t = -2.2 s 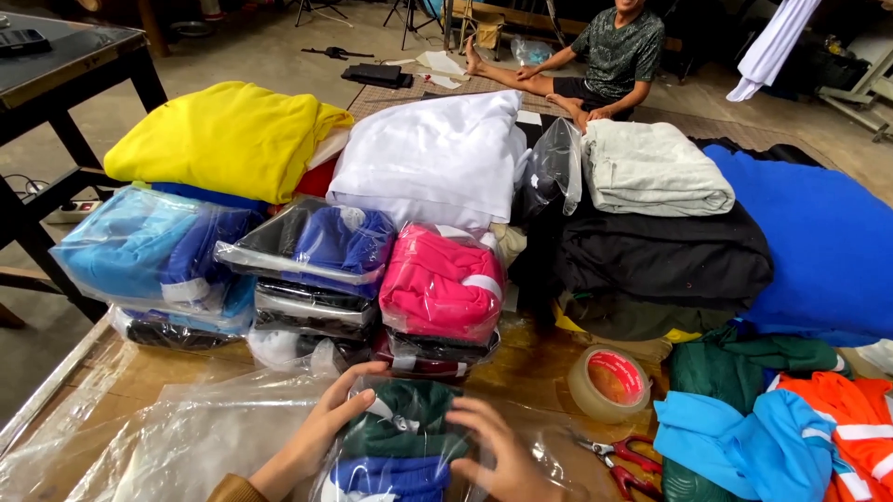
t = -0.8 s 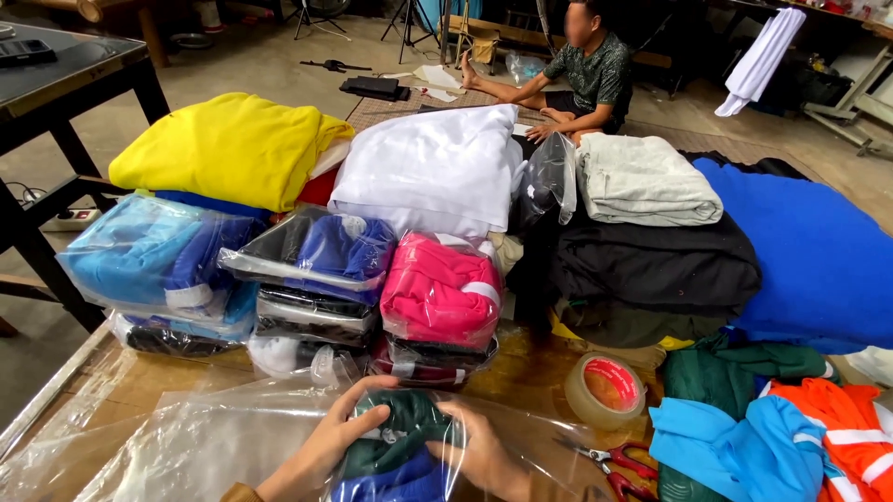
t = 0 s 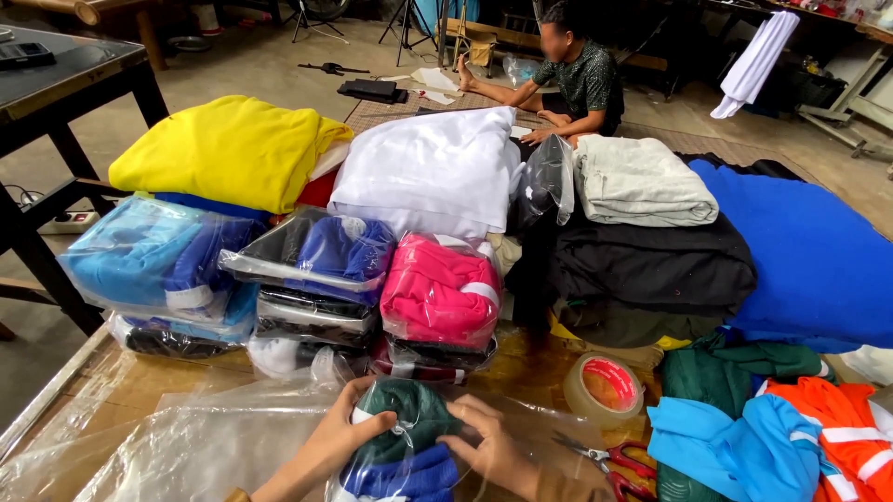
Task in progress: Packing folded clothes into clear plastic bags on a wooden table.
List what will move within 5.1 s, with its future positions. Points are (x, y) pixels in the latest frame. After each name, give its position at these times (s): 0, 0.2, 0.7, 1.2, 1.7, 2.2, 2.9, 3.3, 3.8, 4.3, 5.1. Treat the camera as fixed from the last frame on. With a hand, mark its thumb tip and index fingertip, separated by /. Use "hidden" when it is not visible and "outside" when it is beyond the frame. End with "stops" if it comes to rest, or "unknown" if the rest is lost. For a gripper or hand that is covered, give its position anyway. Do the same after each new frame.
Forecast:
clear plastic bag of green and blue clothes: (400, 443) (406, 444) (405, 438) (408, 434) (410, 437) (413, 438) (417, 427) (410, 438) (416, 442) stops
left hand: (392, 414)/(377, 381) (392, 413)/(378, 383) (391, 407)/(382, 384) (392, 406)/(382, 385) (398, 403)/(386, 383) (398, 420)/(381, 378) (402, 420)/(375, 382) (399, 418)/(387, 385) (396, 415)/(385, 379) (399, 413)/(387, 375) (400, 489)/(381, 391)
right hand: (438, 439)/(432, 413) (454, 452)/(452, 398) (458, 468)/(456, 414) (426, 493)/(424, 426) (426, 480)/(438, 446) (432, 491)/(447, 439) (424, 477)/(456, 417) (432, 486)/(437, 433) (463, 452)/(463, 390) (460, 440)/(444, 413) (471, 470)/(454, 457)

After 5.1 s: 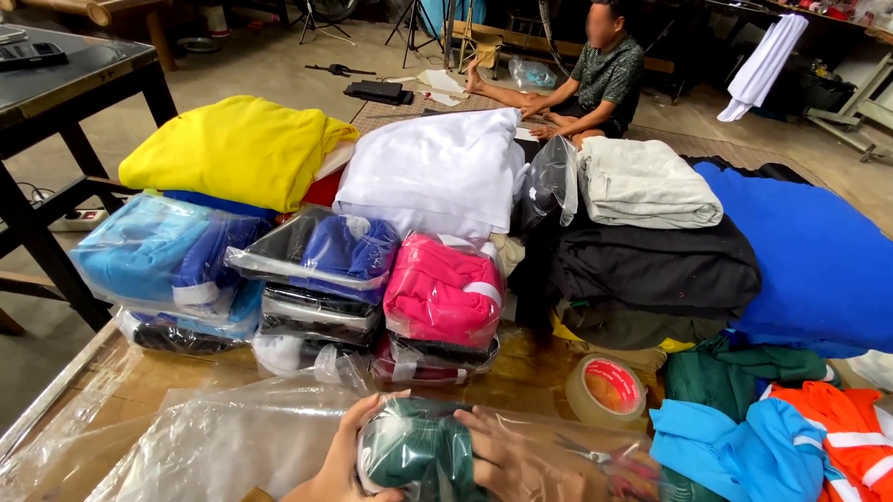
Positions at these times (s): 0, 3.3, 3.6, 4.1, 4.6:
clear plastic bag of green and blue clothes: (416, 452) (429, 443) (434, 434) (431, 456) (417, 439)
left hand: (397, 498)/(379, 398) (414, 501)/(405, 387) (402, 471)/(398, 368) (408, 464)/(417, 398) (388, 427)/(415, 396)

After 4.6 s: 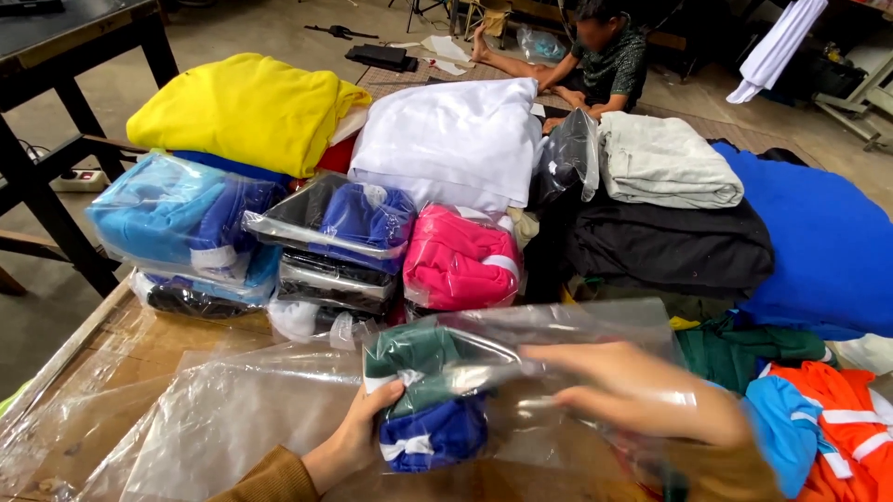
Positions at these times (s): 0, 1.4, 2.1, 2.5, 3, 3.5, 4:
clear plastic bag of green and blue clothes: (430, 396) (470, 381) (476, 403) (477, 402) (479, 397) (476, 442) (471, 462)
left hand: (404, 383)/(427, 357) (431, 381)/(432, 354) (411, 352)/(427, 357) (417, 351)/(434, 347) (435, 368)/(440, 362) (442, 370)/(448, 366) (432, 407)/(427, 423)
right hand: (558, 398)/(526, 347) (537, 380)/(510, 352) (552, 367)/(529, 366) (550, 355)/(532, 353) (557, 368)/(542, 366) (538, 376)/(533, 356) (525, 416)/(527, 410)

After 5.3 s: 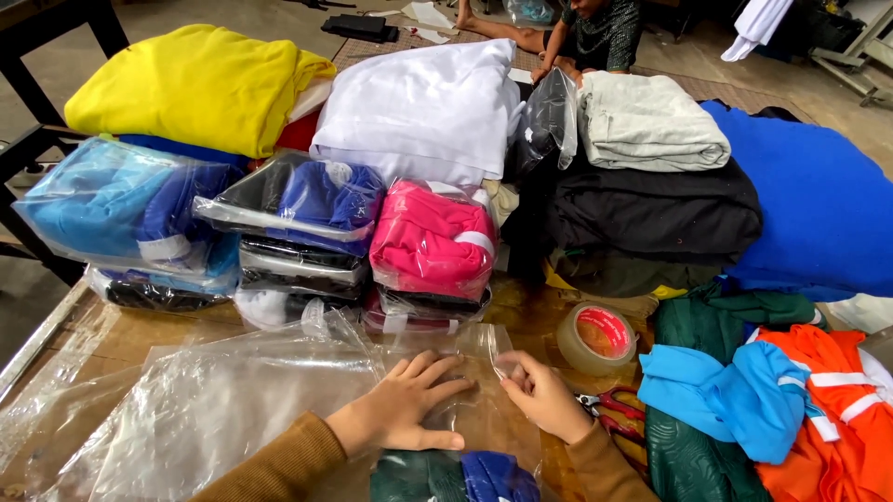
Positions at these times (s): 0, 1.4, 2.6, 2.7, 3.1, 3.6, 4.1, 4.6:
clear plastic bag of green and blue clothes: (453, 466) (455, 473) (453, 486) (452, 489) (453, 491) (453, 487) stops
left hand: (461, 446)/(475, 383) (453, 415)/(468, 372) (454, 414)/(448, 373) (454, 415)/(448, 377) (454, 414)/(456, 370) (457, 417)/(455, 369) (440, 380)/(420, 353) (406, 347)/(395, 350)
right hand: (504, 382)/(495, 363) (508, 419)/(462, 396) (490, 399)/(481, 390) (503, 408)/(498, 405) (511, 410)/(508, 407) (507, 401)/(511, 404) (463, 386)/(455, 353) (463, 388)/(460, 361)

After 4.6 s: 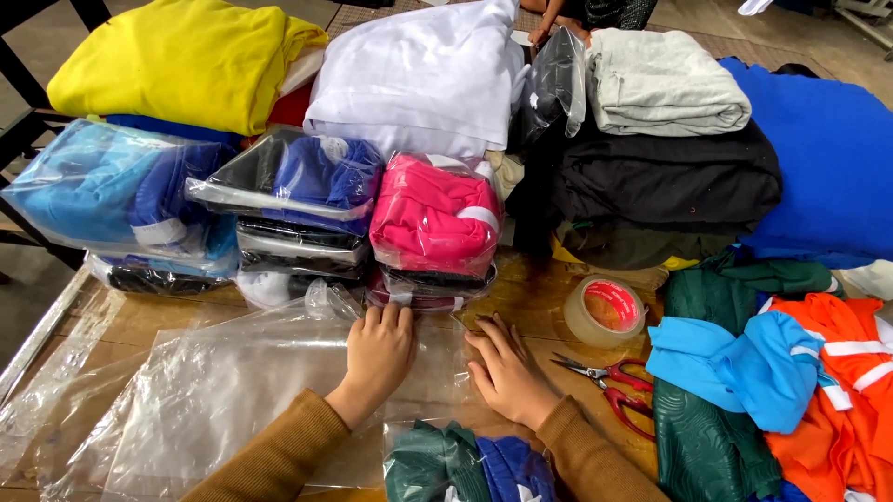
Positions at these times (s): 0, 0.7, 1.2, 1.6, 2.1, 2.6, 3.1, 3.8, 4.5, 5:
left hand: (414, 325)/(402, 329) (444, 358)/(437, 356) (466, 399)/(466, 385) (462, 399)/(476, 343) (460, 401)/(474, 345) (456, 396)/(472, 341) (454, 401)/(468, 347) (458, 397)/(471, 341) (450, 382)/(469, 341) (450, 386)/(470, 344)
right hand: (471, 364)/(468, 338) (472, 365)/(468, 336) (478, 365)/(477, 334) (495, 362)/(482, 327) (495, 359)/(478, 334) (492, 381)/(484, 340) (492, 376)/(481, 360) (486, 389)/(467, 367) (473, 395)/(472, 343) (475, 395)/(475, 343)

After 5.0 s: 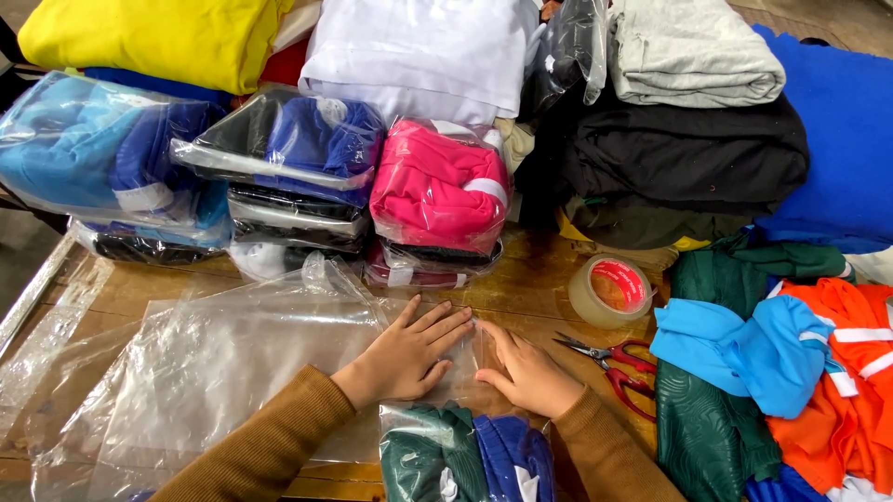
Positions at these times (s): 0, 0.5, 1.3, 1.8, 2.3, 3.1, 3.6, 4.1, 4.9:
right hand: (476, 374)/(477, 322) (486, 376)/(476, 320) (631, 312)/(632, 300) (629, 307)/(627, 295) (489, 361)/(497, 368) (471, 384)/(478, 389) (470, 381)/(473, 392) (472, 374)/(476, 376) (479, 376)/(472, 362)

